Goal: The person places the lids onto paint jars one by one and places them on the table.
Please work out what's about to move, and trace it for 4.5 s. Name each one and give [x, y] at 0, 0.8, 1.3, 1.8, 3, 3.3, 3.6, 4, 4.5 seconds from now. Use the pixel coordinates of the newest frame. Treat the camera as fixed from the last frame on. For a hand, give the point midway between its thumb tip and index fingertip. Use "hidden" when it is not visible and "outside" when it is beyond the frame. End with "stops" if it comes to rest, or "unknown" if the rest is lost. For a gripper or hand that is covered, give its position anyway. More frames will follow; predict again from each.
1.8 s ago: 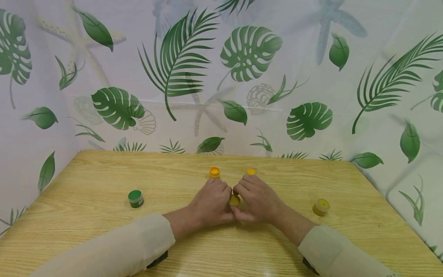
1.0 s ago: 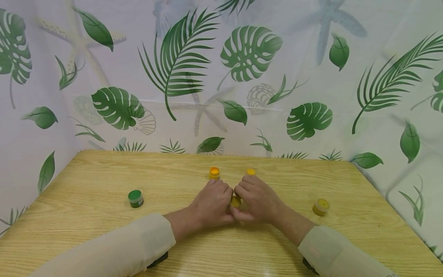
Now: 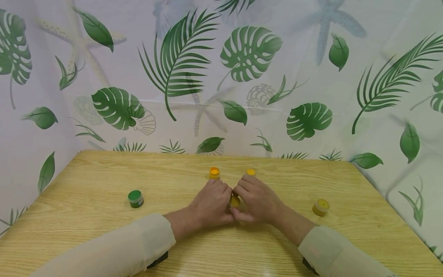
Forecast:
left hand: [239, 201] [238, 204] [239, 204] [238, 203] [237, 202] [236, 202] [235, 201] [221, 195] [210, 195]
right hand: [240, 197] [241, 197] [241, 198] [241, 198] [249, 195] [250, 194] [252, 193] [256, 191] [267, 191]

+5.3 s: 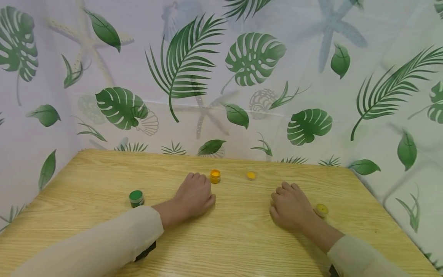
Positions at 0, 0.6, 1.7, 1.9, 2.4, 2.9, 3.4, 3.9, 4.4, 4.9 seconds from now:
orange paint jar: [215, 176] [215, 176] [218, 174] [218, 176] [216, 181] [211, 192] [205, 203] [214, 204] [218, 208] [221, 210]
orange-yellow jar lid: [251, 175] [251, 175] [251, 175] [251, 176] [249, 180] [250, 189] [252, 200] [245, 199] [243, 203] [241, 200]
left hand: [216, 189] [220, 181] [222, 176] [222, 177] [220, 182] [216, 191] [211, 200] [218, 202] [222, 204] [225, 206]
right hand: [279, 201] [277, 193] [260, 176] [258, 177] [254, 178] [255, 186] [256, 195] [249, 195] [248, 198] [246, 197]

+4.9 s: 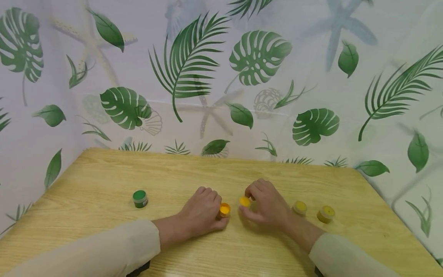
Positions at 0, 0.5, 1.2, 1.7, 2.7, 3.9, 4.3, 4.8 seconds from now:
orange-yellow jar lid: [245, 202] [241, 200] [233, 200] stops
right hand: [249, 198] [247, 194] [239, 196] stops

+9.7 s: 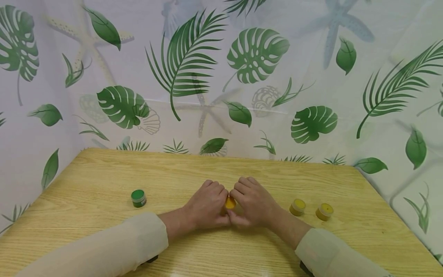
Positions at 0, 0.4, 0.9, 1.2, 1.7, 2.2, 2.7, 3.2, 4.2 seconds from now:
orange paint jar: [230, 208] [230, 208] [231, 211] [230, 210] [231, 210] [231, 209] [231, 209] [231, 210] [278, 208]
orange-yellow jar lid: [230, 203] [231, 203] [232, 206] [230, 205] [231, 206] [231, 205] [231, 206] [231, 207] [278, 204]
left hand: [234, 202] [234, 203] [236, 205] [235, 205] [235, 205] [234, 205] [234, 205] [236, 208] [188, 192]
right hand: [237, 199] [238, 199] [237, 201] [237, 201] [237, 202] [236, 200] [236, 200] [237, 202] [285, 196]

